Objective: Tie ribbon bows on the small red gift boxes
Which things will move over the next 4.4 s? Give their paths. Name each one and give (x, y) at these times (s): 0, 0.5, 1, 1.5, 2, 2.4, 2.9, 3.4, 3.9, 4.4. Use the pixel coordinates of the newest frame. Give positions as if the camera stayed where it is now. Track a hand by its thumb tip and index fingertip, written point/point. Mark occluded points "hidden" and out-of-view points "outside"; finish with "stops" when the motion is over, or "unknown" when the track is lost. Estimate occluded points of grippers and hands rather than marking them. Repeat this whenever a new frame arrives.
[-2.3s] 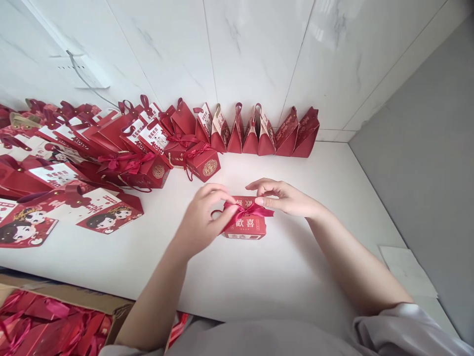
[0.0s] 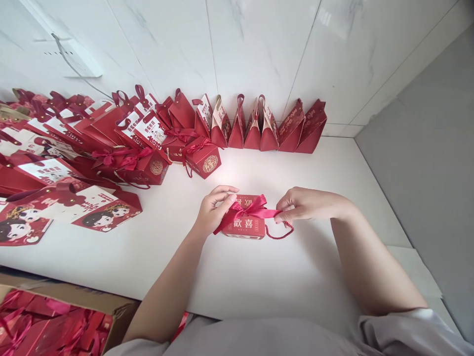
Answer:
left hand: (235, 195)/(231, 214) (235, 196)/(228, 212) (241, 209)/(231, 208) (235, 206)/(227, 207) (241, 205)/(235, 204) (242, 205)/(234, 206) (225, 188)/(234, 195) (221, 187)/(224, 206) (236, 201)/(229, 212) (244, 203)/(236, 209)
right hand: (278, 221)/(293, 225) (285, 222)/(291, 232) (280, 220)/(283, 225) (276, 220)/(276, 222) (264, 235)/(275, 247) (273, 239)/(287, 249) (245, 230)/(250, 231) (232, 242)/(215, 228) (234, 237)/(217, 227) (250, 227)/(231, 228)

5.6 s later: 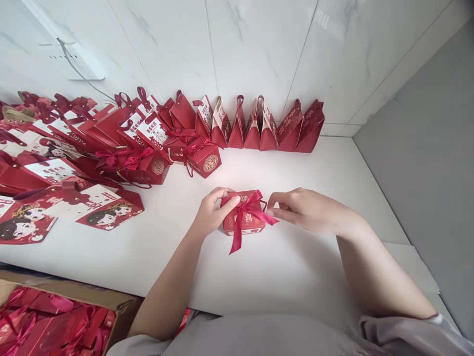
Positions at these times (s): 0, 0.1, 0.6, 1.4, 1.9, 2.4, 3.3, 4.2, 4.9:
left hand: (239, 197)/(237, 204) (242, 200)/(237, 205) (244, 205)/(231, 209) (242, 199)/(234, 207) (242, 201)/(234, 204) (248, 207)/(235, 202) (248, 223)/(237, 203) (236, 201)/(230, 211) (242, 203)/(231, 203)
right hand: (273, 209)/(278, 218) (268, 216)/(276, 222) (264, 242)/(283, 242) (273, 204)/(273, 202) (263, 215)/(262, 217) (260, 239)/(265, 249) (256, 205)/(262, 208) (248, 199)/(251, 206) (249, 201)/(252, 199)

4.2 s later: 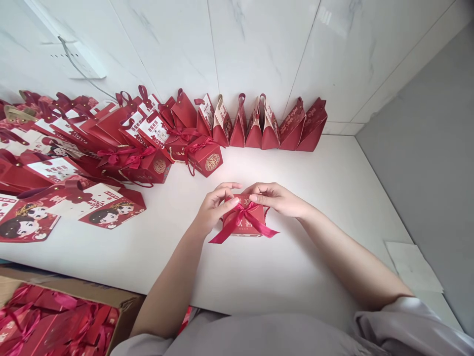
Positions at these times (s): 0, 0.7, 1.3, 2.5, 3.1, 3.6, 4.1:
left hand: (239, 199)/(232, 210) (244, 201)/(234, 201) (231, 193)/(227, 194) (229, 205)/(229, 205) (233, 203)/(226, 210) (226, 200)/(223, 201) (233, 207)/(229, 206)
right hand: (251, 198)/(253, 205) (252, 200)/(255, 197) (262, 194)/(253, 189) (261, 198)/(254, 200) (257, 196)/(252, 196) (256, 196)/(252, 196) (256, 195)/(246, 187)

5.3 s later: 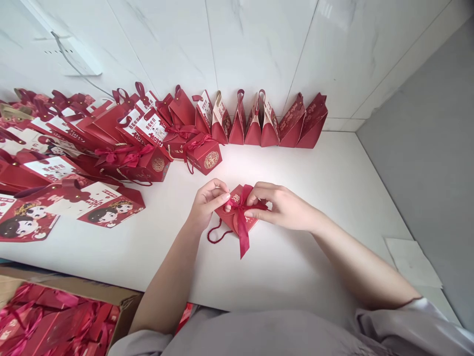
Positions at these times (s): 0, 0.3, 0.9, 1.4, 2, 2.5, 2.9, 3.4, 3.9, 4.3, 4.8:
small red gift box with ribbon bow: (239, 210) (239, 209) (241, 213) (242, 213) (242, 212) (242, 213) (243, 213) (247, 213) (249, 212) (250, 212) (247, 215)
left hand: (230, 194)/(226, 195) (231, 192)/(226, 192) (234, 192)/(229, 192) (239, 196)/(233, 195) (238, 195)/(232, 196) (237, 191)/(231, 190) (236, 193)/(234, 190) (240, 198)/(239, 198) (239, 207)/(238, 203) (237, 213)/(237, 209) (239, 208)/(238, 205)
right hand: (249, 212)/(253, 210) (250, 207)/(247, 211) (255, 213)/(253, 216) (251, 212)/(250, 215) (260, 207)/(260, 218) (256, 210)/(250, 207) (258, 206)/(262, 212) (273, 191)/(261, 200) (305, 198)/(296, 200) (267, 191)/(278, 199) (271, 212)/(276, 208)

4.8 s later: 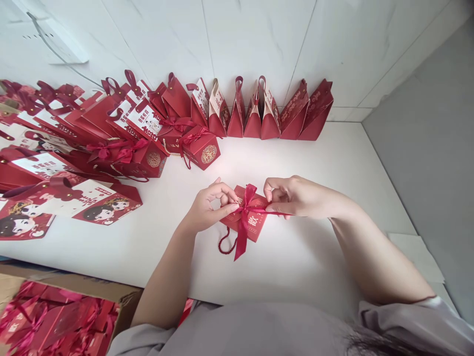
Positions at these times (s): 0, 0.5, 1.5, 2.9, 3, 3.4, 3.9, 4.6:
left hand: (237, 205)/(236, 202) (243, 214)/(237, 204) (233, 209)/(227, 213) (214, 191)/(208, 197) (208, 199)/(202, 216) (230, 237)/(225, 253) (227, 233)/(224, 250) (226, 235)/(228, 247)
right hand: (271, 209)/(276, 205) (277, 218)/(281, 215) (240, 212)/(238, 210) (260, 197)/(266, 207) (259, 204)/(265, 208) (259, 215)/(265, 216) (254, 206)/(271, 211) (255, 204)/(272, 210)

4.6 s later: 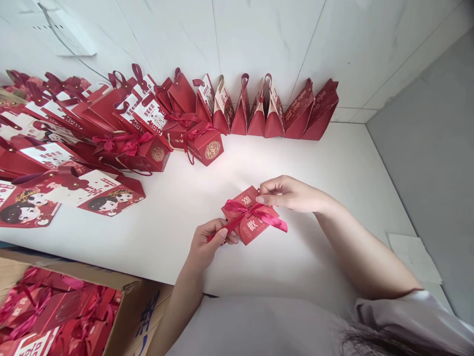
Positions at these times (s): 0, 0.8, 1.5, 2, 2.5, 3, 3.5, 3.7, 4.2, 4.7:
left hand: (227, 228)/(229, 241) (227, 225)/(224, 235) (247, 204)/(249, 205) (246, 204)/(248, 206) (247, 205)/(248, 206) (224, 187)/(226, 185) (237, 203)/(229, 209) (245, 199)/(227, 206) (248, 211)/(224, 207) (245, 200)/(237, 196)
right hand: (258, 199)/(274, 206) (259, 197)/(270, 204) (257, 193)/(274, 201) (257, 192)/(274, 199) (256, 194)/(278, 198) (267, 174)/(261, 188) (264, 200)/(273, 205) stops

